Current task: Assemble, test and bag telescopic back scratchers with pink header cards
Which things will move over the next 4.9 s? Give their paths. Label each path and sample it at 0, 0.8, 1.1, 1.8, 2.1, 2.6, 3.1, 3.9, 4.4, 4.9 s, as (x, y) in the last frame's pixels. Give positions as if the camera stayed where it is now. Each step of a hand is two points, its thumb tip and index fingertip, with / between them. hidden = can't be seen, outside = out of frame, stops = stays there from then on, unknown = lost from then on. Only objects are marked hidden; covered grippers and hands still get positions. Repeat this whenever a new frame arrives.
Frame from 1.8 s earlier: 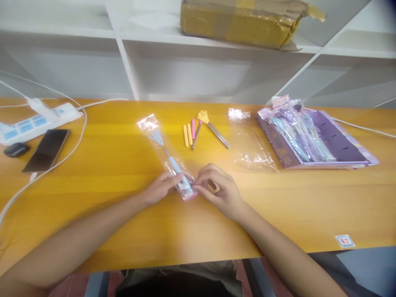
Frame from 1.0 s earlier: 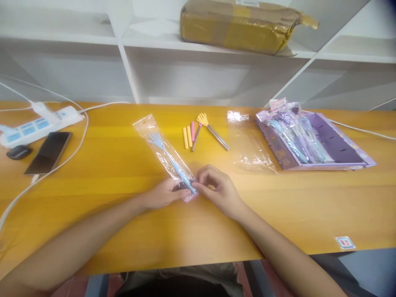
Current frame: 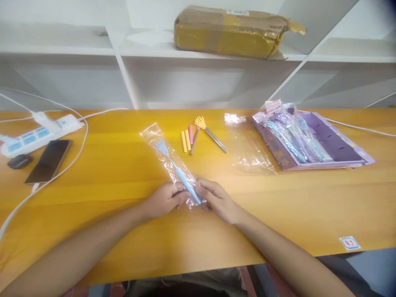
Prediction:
blue back scratcher in clear bag: (175, 168) (182, 167) (166, 194) (166, 206) (168, 209) (170, 229) (174, 238) (178, 231) (179, 233) (182, 236)
pink header card: hidden hidden (190, 195) (190, 195) (191, 192) (201, 174) (188, 182) (204, 170) (200, 172) (195, 168)
left hand: (191, 194)/(187, 205) (184, 193)/(185, 200) (156, 153)/(159, 153) (162, 155)/(159, 153) (163, 156)/(161, 158) (169, 163)/(165, 173) (175, 170)/(175, 183) (183, 181)/(190, 172) (176, 174)/(190, 172) (169, 164)/(193, 172)
right hand: (196, 187)/(197, 199) (190, 202)/(196, 206) (183, 224)/(185, 226) (193, 203)/(187, 188) (192, 201)/(189, 187) (196, 178)/(195, 179) (187, 182)/(179, 182) (203, 166)/(208, 173) (201, 169)/(206, 169) (199, 170)/(205, 170)

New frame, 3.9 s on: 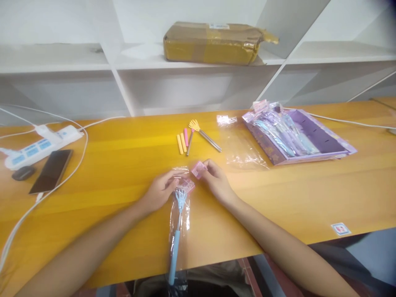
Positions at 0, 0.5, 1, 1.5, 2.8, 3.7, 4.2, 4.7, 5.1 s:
blue back scratcher in clear bag: (178, 229) (179, 230) (181, 232) (183, 235) (188, 229) (186, 236) stops
pink header card: (199, 170) (195, 171) (191, 168) (188, 177) (186, 181) stops
left hand: (181, 181)/(186, 173) (173, 174)/(187, 173) (166, 166)/(189, 172) (167, 166)/(190, 174) (174, 174)/(183, 160) (185, 189)/(190, 180) (185, 188)/(189, 181) stops
right hand: (197, 166)/(203, 173) (196, 169)/(201, 169) (194, 170)/(201, 169) (193, 174)/(191, 174) (191, 177)/(192, 163) (194, 186)/(187, 186) (186, 186)/(186, 177) (186, 187)/(183, 179) (187, 188)/(183, 179)

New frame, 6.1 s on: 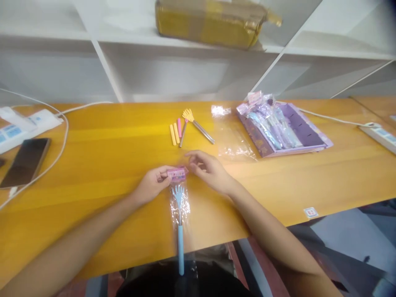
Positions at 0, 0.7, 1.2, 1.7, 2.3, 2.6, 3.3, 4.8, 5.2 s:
blue back scratcher in clear bag: (180, 223) (193, 207) (298, 101) (290, 110) (280, 120) stops
pink header card: (177, 175) (184, 160) (313, 57) (293, 76) (272, 94) stops
yellow handle grip: (173, 134) (173, 134) (173, 134) (173, 134) (173, 134) (173, 134) (169, 131) (146, 156) (149, 160)
telescopic metal rod with yellow claw: (200, 127) (200, 127) (200, 127) (200, 127) (200, 127) (196, 121) (196, 124) (190, 144) (187, 148)
left hand: (177, 175)/(182, 168) (167, 169)/(173, 163) (166, 167)/(175, 168) (170, 171)/(175, 176) (160, 168)/(163, 174) (166, 147)/(174, 138) (169, 142)/(174, 138) (135, 152)/(140, 153) (135, 157)/(142, 161)
right hand: (191, 166)/(186, 162) (197, 214)/(201, 221) (305, 99)/(302, 109) unknown

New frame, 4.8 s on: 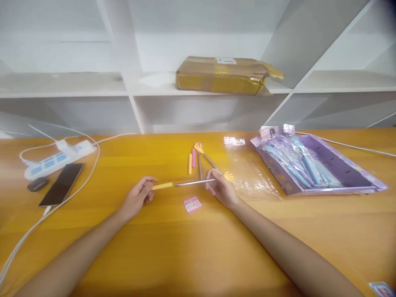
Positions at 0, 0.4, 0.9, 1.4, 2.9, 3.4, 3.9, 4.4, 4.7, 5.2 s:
yellow handle grip: (161, 186) (163, 190) (165, 193) (165, 196) (165, 194) (166, 198) (165, 197) (166, 198) (167, 200) (169, 206)
telescopic metal rod with yellow claw: (203, 181) (195, 181) (197, 183) (199, 184) (201, 182) (204, 184) (199, 185) (195, 188) (192, 192) (189, 194)
left hand: (151, 183)/(156, 183) (151, 188)/(157, 191) (155, 194)/(156, 201) (156, 195)/(155, 203) (156, 196)/(156, 204) (159, 200)/(158, 207) (158, 197)/(157, 205) (158, 199)/(158, 206) (158, 201)/(158, 208) (161, 207)/(162, 213)
right hand: (212, 171)/(209, 179) (210, 173)/(208, 182) (211, 173)/(208, 182) (210, 174)/(207, 183) (227, 169)/(214, 182) (224, 170)/(217, 181) (223, 171)/(213, 184) (225, 176)/(214, 189) (224, 179)/(213, 192) (217, 187)/(203, 200)

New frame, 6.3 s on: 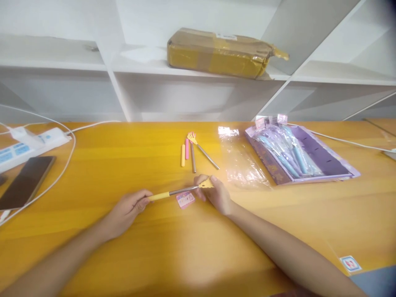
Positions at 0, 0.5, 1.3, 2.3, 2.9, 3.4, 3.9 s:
yellow handle grip: (158, 196) (159, 197) (160, 200) (159, 196) (159, 202) (161, 204) (150, 191)
telescopic metal rod with yellow claw: (192, 188) (191, 189) (193, 193) (189, 189) (188, 197) (187, 200) (186, 189)
left hand: (150, 198)/(149, 207) (149, 200)/(150, 207) (150, 202)/(150, 210) (150, 198)/(151, 205) (151, 202)/(151, 210) (153, 204)/(153, 211) (139, 194)/(142, 196)
right hand: (211, 175)/(198, 187) (212, 176)/(197, 190) (214, 180)/(206, 199) (203, 179)/(203, 191) (196, 191)/(205, 200) (194, 195)/(197, 207) (201, 183)/(206, 193)

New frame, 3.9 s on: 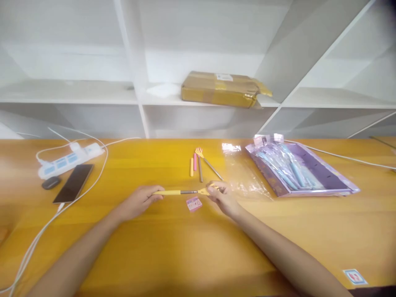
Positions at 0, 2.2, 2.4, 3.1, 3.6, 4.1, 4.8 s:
yellow handle grip: (168, 192) (83, 139) (79, 138) (81, 138) (81, 139) (89, 140) (174, 165)
telescopic metal rod with yellow claw: (196, 192) (208, 137) (208, 134) (210, 135) (211, 137) (214, 139) (212, 163)
left hand: (161, 194)/(162, 196) (62, 121)/(61, 147) (61, 122)/(63, 147) (63, 124)/(61, 147) (62, 126)/(62, 148) (76, 128)/(68, 149) (162, 152)/(158, 173)
right hand: (208, 186)/(212, 196) (309, 126)/(320, 141) (316, 125)/(326, 138) (325, 124)/(324, 135) (325, 121)/(305, 136) (328, 127)/(317, 136) (250, 147)/(223, 138)

